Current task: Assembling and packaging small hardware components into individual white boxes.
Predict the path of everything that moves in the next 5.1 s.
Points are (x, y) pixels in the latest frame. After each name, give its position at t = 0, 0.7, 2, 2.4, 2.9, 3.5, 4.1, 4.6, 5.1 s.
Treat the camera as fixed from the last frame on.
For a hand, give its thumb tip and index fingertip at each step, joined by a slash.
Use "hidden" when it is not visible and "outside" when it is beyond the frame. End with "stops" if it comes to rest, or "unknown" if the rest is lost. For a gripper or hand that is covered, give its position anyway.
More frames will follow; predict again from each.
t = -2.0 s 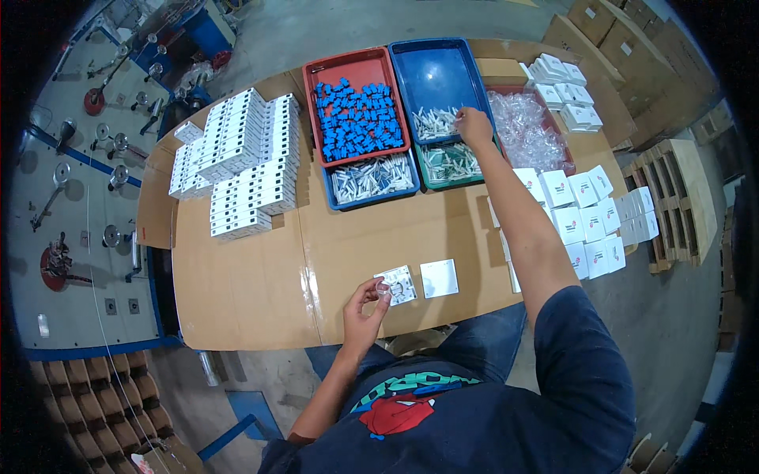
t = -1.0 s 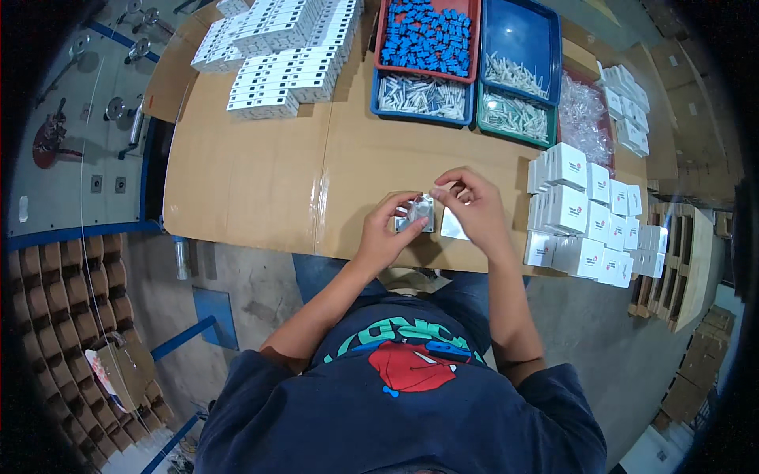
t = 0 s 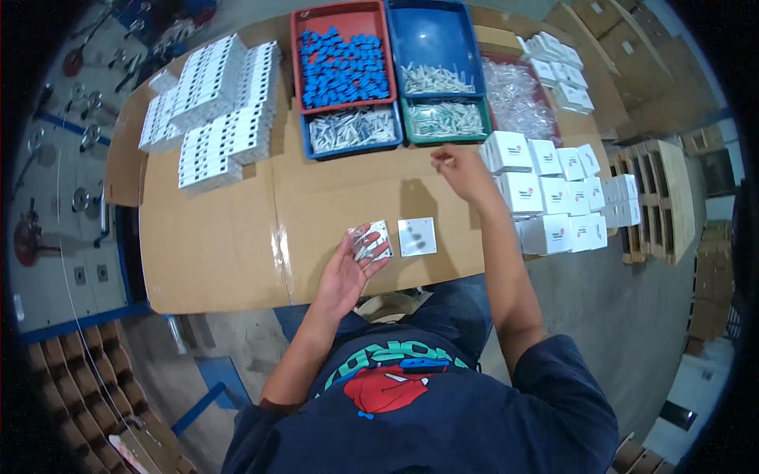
small clear plastic bag of hardware: (364, 245) (369, 240) (381, 248) (386, 255) (383, 253) (383, 247) (361, 245) (360, 248) (364, 253)
left hand: (344, 235)/(370, 226) (348, 229)/(374, 223) (366, 232)/(393, 231) (378, 244)/(402, 241) (372, 239)/(395, 237) (380, 242)/(382, 238) (346, 237)/(349, 230) (343, 240)/(349, 232) (348, 244)/(353, 235)
right hand: (436, 161)/(436, 156) (459, 110)/(459, 109) (393, 234)/(392, 227) (389, 235)/(390, 230) (395, 252)/(395, 246) (398, 247)/(398, 244) (377, 238)/(372, 229) (375, 239)/(373, 233) (373, 243)/(370, 235)

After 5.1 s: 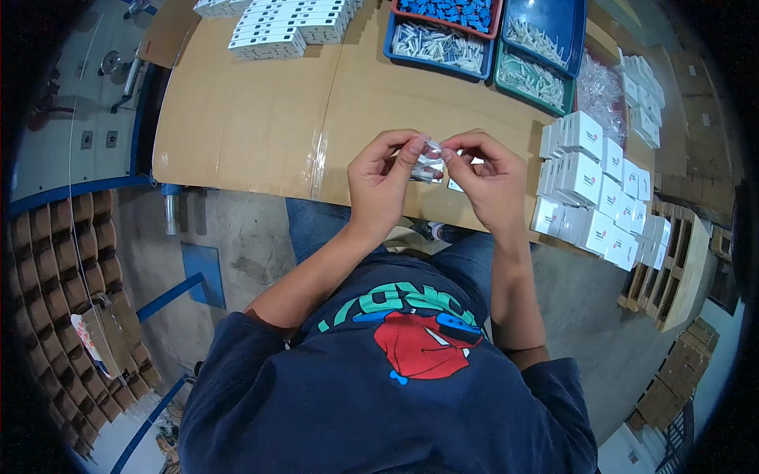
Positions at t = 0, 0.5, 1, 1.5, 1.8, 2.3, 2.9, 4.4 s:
left hand: (416, 143)/(422, 138) (421, 148)/(426, 139) (421, 147)/(424, 137) (420, 148)/(422, 142) (426, 152)/(428, 148) (432, 159)/(433, 148) (431, 158)/(432, 152) (410, 166)/(416, 155)

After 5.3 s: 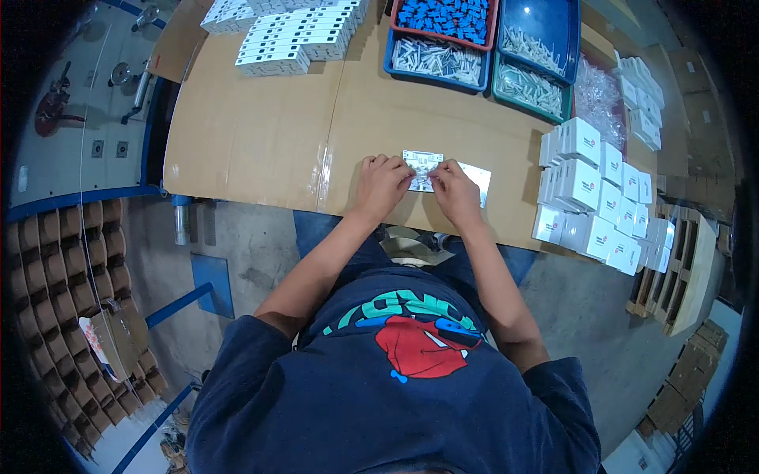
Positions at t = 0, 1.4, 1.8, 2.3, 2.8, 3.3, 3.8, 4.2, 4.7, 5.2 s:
blue plastic connector: hidden hidden hidden hidden hidden hidden (470, 23) (486, 46) (478, 106) (479, 153)
left hand: (409, 179)/(411, 171) (416, 201)/(404, 150) (425, 196)/(408, 150) (426, 199)/(408, 151) unknown
right hand: (433, 179)/(431, 173) (462, 187)/(462, 178) (477, 189)/(476, 181) (473, 79)/(476, 65) (446, 34)/(440, 12) (464, 14)/outside (467, 22)/(472, 6) (492, 47)/(487, 39) (495, 108)/(478, 93) (478, 171)/(478, 133)

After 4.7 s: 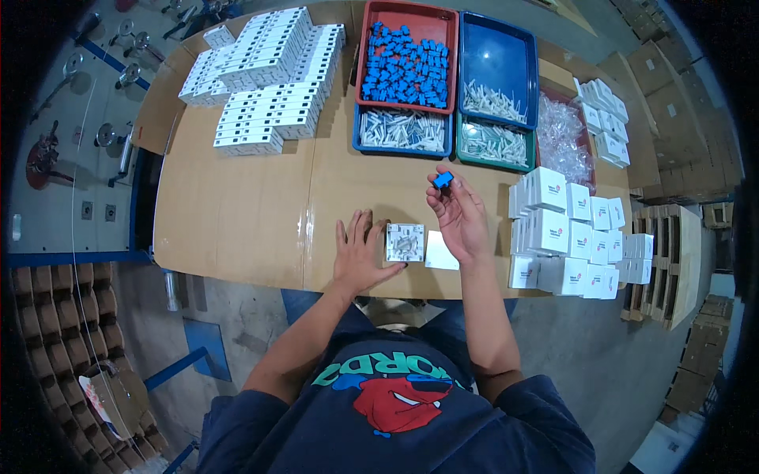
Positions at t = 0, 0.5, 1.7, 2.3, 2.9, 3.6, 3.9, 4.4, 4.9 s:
white square lid with logo: (442, 250) (442, 250) (442, 250) (442, 250) (442, 250) (442, 250) (442, 250) (446, 246) (470, 234)
blue plastic connector: (442, 180) (446, 229) (398, 226) (396, 228) (395, 228) (396, 228) (395, 229) (386, 225) (392, 232)
right hand: (458, 180)/(442, 166) (446, 247)/(444, 210) (399, 237)/(399, 220) (399, 238)/(398, 222) (399, 237)/(398, 222) (401, 234)/(399, 222) (427, 241)/(435, 226) (457, 248)/(465, 247) (499, 220)/(474, 206)

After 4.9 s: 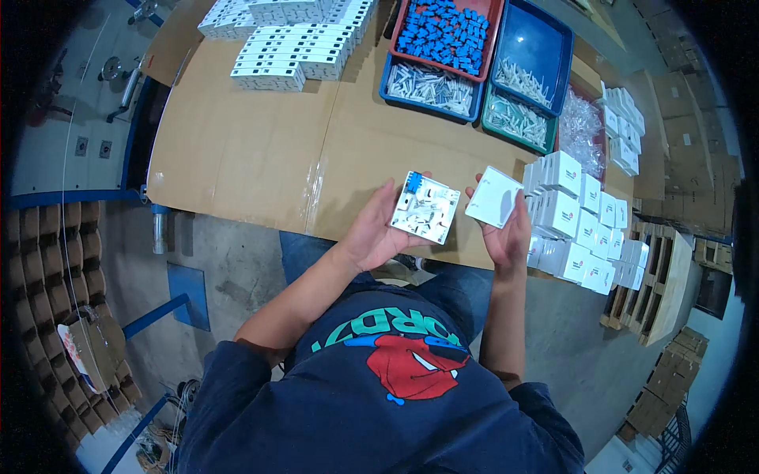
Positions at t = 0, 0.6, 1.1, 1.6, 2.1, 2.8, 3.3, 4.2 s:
white square plastic box base: (425, 207) (430, 205) (422, 203) (421, 199) (420, 197) (433, 206) (432, 240) (424, 251)
white square lid with logo: (493, 197) (480, 203) (430, 214) (427, 210) (429, 208) (440, 217) (447, 249) (444, 260)
blue plastic connector: (413, 182) (421, 180) (428, 181) (428, 179) hidden hidden hidden hidden
left hand: (397, 184)/(421, 170) (402, 179)/(438, 172) (409, 181)/(445, 182) (409, 182)/(446, 183) (419, 201)/(437, 184) (422, 238)/(422, 200) (419, 261)/(433, 231) (413, 264)/(433, 236)
right hand: (518, 191)/(494, 174) (499, 215)/(489, 164) (428, 242)/(432, 188) (422, 242)/(426, 189) (422, 243)/(426, 192) (431, 253)/(438, 225) (432, 258)/(440, 240) (430, 269)/(440, 232)

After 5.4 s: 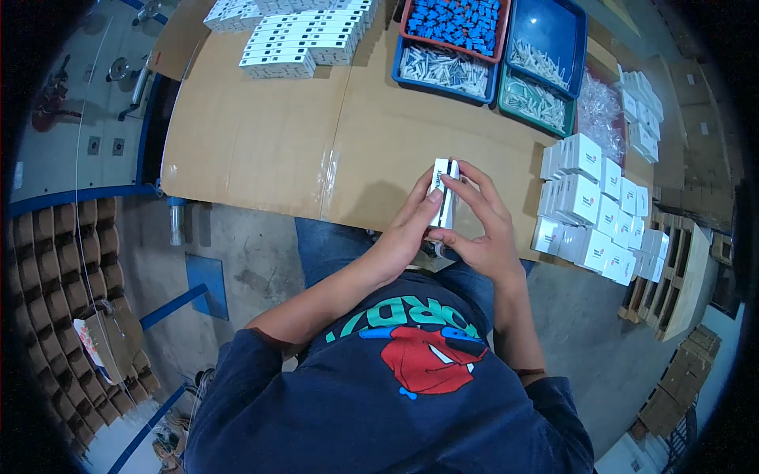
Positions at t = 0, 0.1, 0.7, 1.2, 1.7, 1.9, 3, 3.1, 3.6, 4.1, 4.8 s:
white square plastic box base: (440, 192) (440, 192) (445, 199) (436, 206) (430, 199) (431, 200) (457, 218) (457, 210) (452, 191) (446, 201) (475, 184)
white square lid with logo: (453, 196) (453, 196) (456, 202) (449, 208) (437, 205) (437, 205) (458, 227) (455, 219) (455, 192) (446, 208) hidden
left hand: (433, 189)/(439, 168) (436, 190)/(441, 169) (442, 200)/(442, 167) (457, 216)/(453, 168) (444, 212)/(445, 173) (443, 212)/(446, 174) (450, 243)/(460, 199) (450, 234)/(448, 190) (438, 202)/(435, 185) (439, 198)/(445, 187) (374, 181)/(400, 163)
right hand: (432, 236)/(442, 178) (433, 238)/(445, 180) (435, 247)/(467, 168) (437, 237)/(462, 172) (431, 237)/(447, 184) (429, 239)/(447, 186) (474, 221)/(479, 196) (476, 215)/(484, 191) (466, 202)/(474, 182) (456, 209)/(461, 185) (489, 192)/(474, 174)

